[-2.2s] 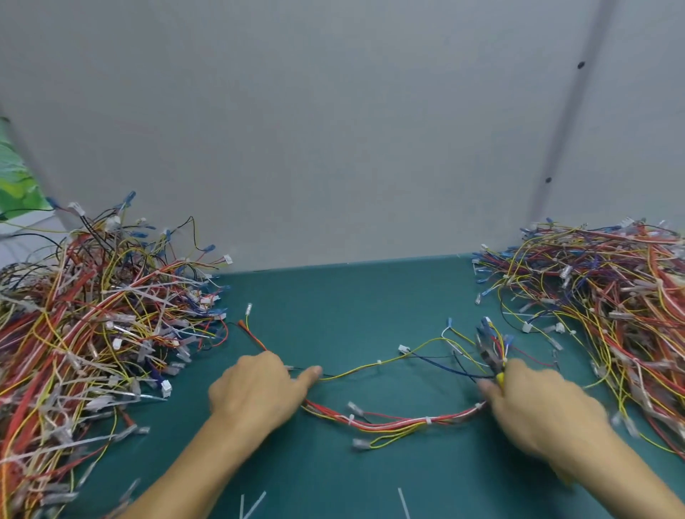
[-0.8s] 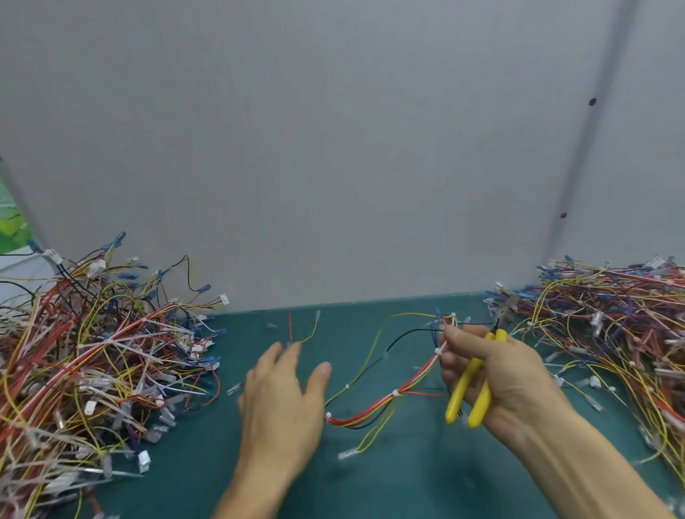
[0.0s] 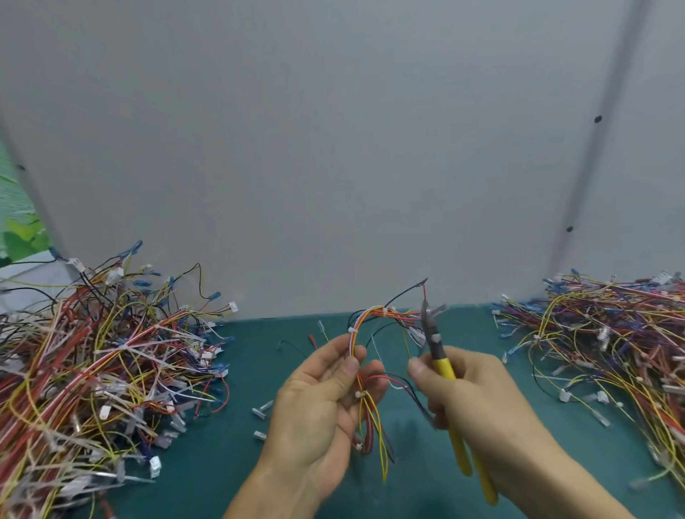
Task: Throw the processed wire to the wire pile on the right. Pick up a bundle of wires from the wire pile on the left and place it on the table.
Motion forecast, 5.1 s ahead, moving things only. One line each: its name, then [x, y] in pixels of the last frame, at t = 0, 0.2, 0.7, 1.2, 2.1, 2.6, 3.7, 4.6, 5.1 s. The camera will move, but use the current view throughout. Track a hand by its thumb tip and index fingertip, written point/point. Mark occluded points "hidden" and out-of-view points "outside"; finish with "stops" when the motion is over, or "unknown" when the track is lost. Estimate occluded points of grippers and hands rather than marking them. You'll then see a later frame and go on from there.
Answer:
multicolored wire harness: [358, 375] [341, 371] [417, 368] hidden hidden hidden hidden hidden hidden
multicolored wire harness with white ties: hidden hidden hidden hidden hidden hidden [45, 380] outside [60, 302]
yellow-handled cutting pliers: [446, 375] [470, 357] [439, 333] hidden hidden hidden [452, 465] [452, 465] [458, 454]
left hand: [361, 365]/[359, 341] [341, 356]/[341, 334] [410, 375]/[427, 358] unknown
right hand: [405, 361]/[419, 383] [434, 344]/[449, 365] [394, 317]/[401, 335] unknown

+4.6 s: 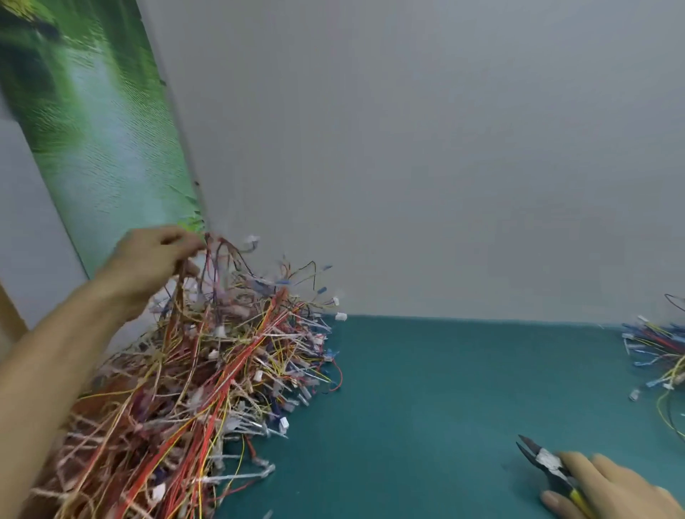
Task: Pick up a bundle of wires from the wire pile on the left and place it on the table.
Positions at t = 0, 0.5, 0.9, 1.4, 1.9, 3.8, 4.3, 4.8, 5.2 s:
multicolored wire harness with white ties: [177, 316] [254, 282] [347, 431] [312, 437] [378, 435] hidden hidden [512, 286] [518, 265]
yellow-handled cutting pliers: [570, 487] [579, 476] [504, 400] [467, 377] [480, 385] hidden hidden outside outside
left hand: [194, 246]/[202, 251] [254, 195]/[267, 208] [450, 412]/[453, 411] [450, 432]/[435, 406] [314, 307]/[322, 311] unknown
right hand: [520, 477]/[520, 438] [533, 448]/[549, 440] [460, 350]/[458, 375] [432, 376]/[437, 379] [440, 377]/[448, 381] unknown

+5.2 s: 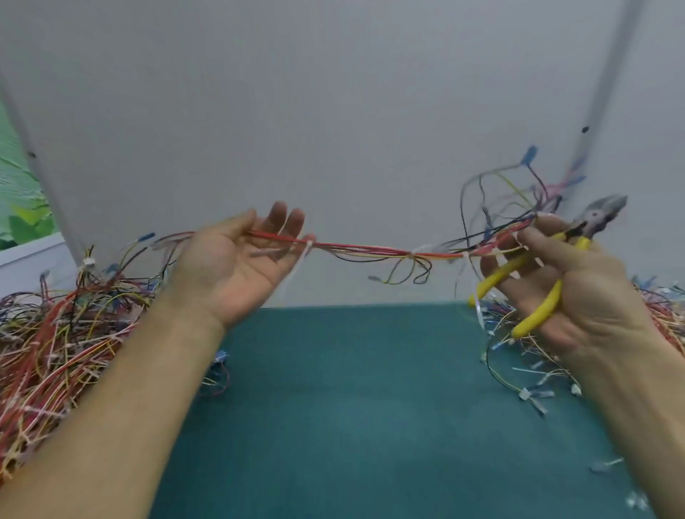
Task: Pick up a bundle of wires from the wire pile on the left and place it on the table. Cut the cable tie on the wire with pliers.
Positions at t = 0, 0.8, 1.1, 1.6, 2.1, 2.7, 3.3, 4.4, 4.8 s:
multicolored wire harness with white ties: [385, 253] [377, 499] outside [369, 463] [372, 480] [363, 472] outside outside [355, 494]
yellow-handled cutting pliers: [551, 262] [577, 417] [507, 439] [512, 437] [513, 411] [515, 407] [476, 440] [491, 431] [488, 410]
left hand: [266, 218]/[278, 212] [303, 431]/[288, 448] [300, 408]/[299, 417] [276, 390]/[281, 391] [301, 401]/[307, 375] [290, 405]/[293, 387] [296, 416]/[294, 408] [295, 429]/[297, 408] [288, 420]/[283, 415]
right hand: [514, 233]/[538, 222] [534, 434]/[552, 445] [446, 445]/[474, 458] [472, 391]/[478, 401] [463, 395]/[482, 392] [465, 414]/[487, 404] [451, 465]/[470, 448] [454, 454]/[467, 441] [448, 421]/[463, 410]

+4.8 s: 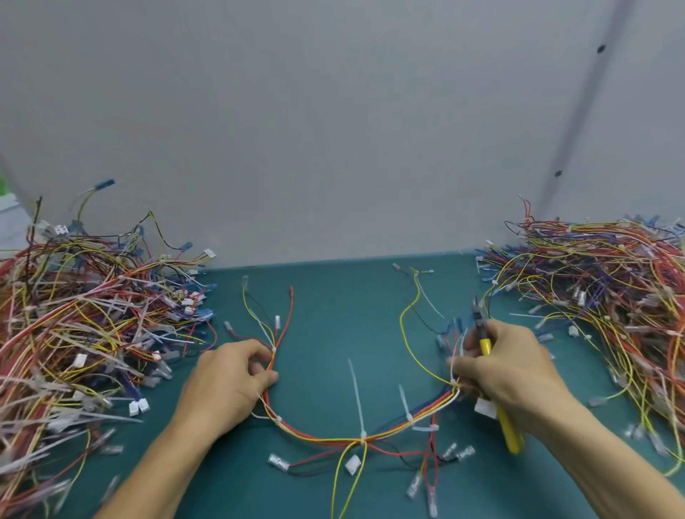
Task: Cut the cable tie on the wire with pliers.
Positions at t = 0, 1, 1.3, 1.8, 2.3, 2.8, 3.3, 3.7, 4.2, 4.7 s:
multicolored wire harness with white ties: [353, 441] [410, 435] [369, 443] [429, 431] [434, 420] [380, 446] [380, 446] [380, 446] [419, 434] [423, 435]
yellow-handled cutting pliers: [488, 353] [544, 369] [511, 327] [402, 337] [428, 290] [422, 380] [511, 348] [512, 394] [508, 388] [497, 390]
left hand: [281, 375]/[275, 369] [427, 441]/[430, 412] [384, 364]/[398, 372] [437, 450]/[433, 422] [433, 423]/[426, 416] [427, 387]/[432, 377] [396, 346]/[389, 331] [451, 379]/[441, 370] [443, 381]/[434, 386] [435, 388]/[438, 392]
right hand: [446, 366]/[462, 355] [494, 338]/[489, 352] [460, 311]/[469, 321] [379, 322]/[388, 316] [395, 282]/[390, 282] [450, 418]/[436, 379] [496, 359]/[483, 304] [517, 395]/[508, 375] [511, 392]/[506, 378] [516, 387]/[503, 380]

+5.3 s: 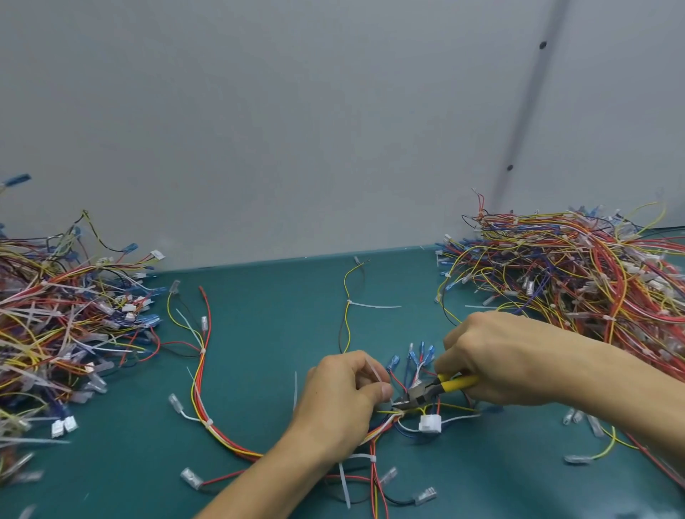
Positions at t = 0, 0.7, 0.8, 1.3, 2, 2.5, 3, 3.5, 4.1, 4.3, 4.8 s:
multicolored wire harness with white ties: [369, 436] [300, 456] [300, 456] [334, 441] [348, 439] [361, 434] [360, 432] [295, 457] [295, 457] [295, 457] [307, 461]
yellow-handled cutting pliers: [447, 384] [455, 364] [449, 384] [438, 449] [430, 447] [431, 448] [432, 449] [438, 443] [420, 392] [414, 413] [398, 434]
white cable tie tails: hidden [315, 312] [316, 329] [319, 421] [329, 439] [335, 432] [335, 429] [314, 387] [258, 345] [309, 382] [314, 389]
left hand: [387, 384]/[388, 388] [324, 343]/[349, 343] [313, 381]/[347, 369] [346, 460]/[326, 437] [355, 449]/[353, 444] [361, 437]/[364, 436] [361, 430]/[364, 425] [315, 386]/[319, 401] [286, 359]/[278, 372] [348, 452]/[340, 417] [340, 418]/[330, 431]
right hand: [462, 382]/[466, 374] [454, 376]/[433, 352] [458, 401]/[436, 373] [494, 477]/[479, 453] [486, 471]/[477, 447] [486, 478]/[476, 452] [489, 484]/[479, 457] [493, 503]/[481, 466] [418, 385]/[410, 361] [424, 398]/[416, 382] [413, 415]/[407, 409]

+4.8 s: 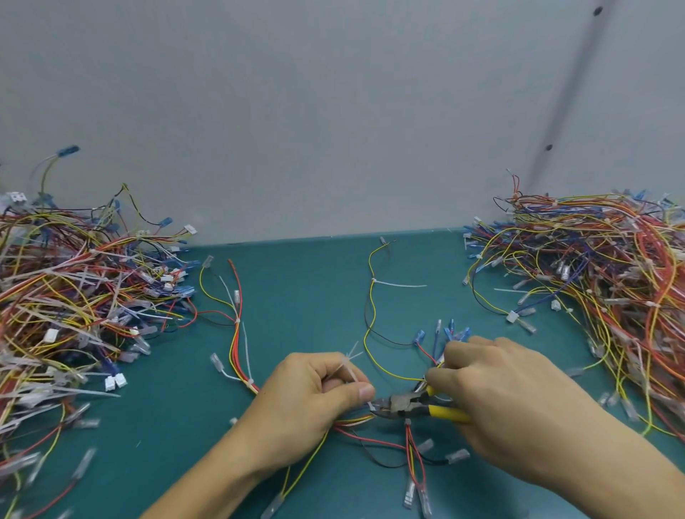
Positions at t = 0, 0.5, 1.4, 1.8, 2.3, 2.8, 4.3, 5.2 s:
multicolored wire harness with white ties: [348, 421] [345, 420] [326, 418] [326, 418] [326, 418] [326, 418] [318, 429] [317, 430]
yellow-handled cutting pliers: [428, 406] [426, 405] [413, 429] [398, 401] [359, 347] [413, 340] [387, 421] [386, 421]
white cable tie tails: [347, 360] [345, 358] [304, 332] [302, 342] [323, 348] [304, 329] [308, 366] [311, 368]
left hand: [372, 388]/[362, 399] [371, 384]/[364, 391] [304, 339]/[325, 359] [340, 350]/[340, 349] [386, 364]/[376, 381] [321, 347]/[321, 360] [333, 392]/[325, 401] [335, 392]/[324, 404]
right hand: [444, 389]/[437, 383] [445, 393]/[440, 390] [431, 393]/[442, 387] [408, 385]/[390, 371] [355, 448]/[370, 296] [418, 373]/[420, 347] [392, 419]/[411, 409] [397, 415]/[408, 407]

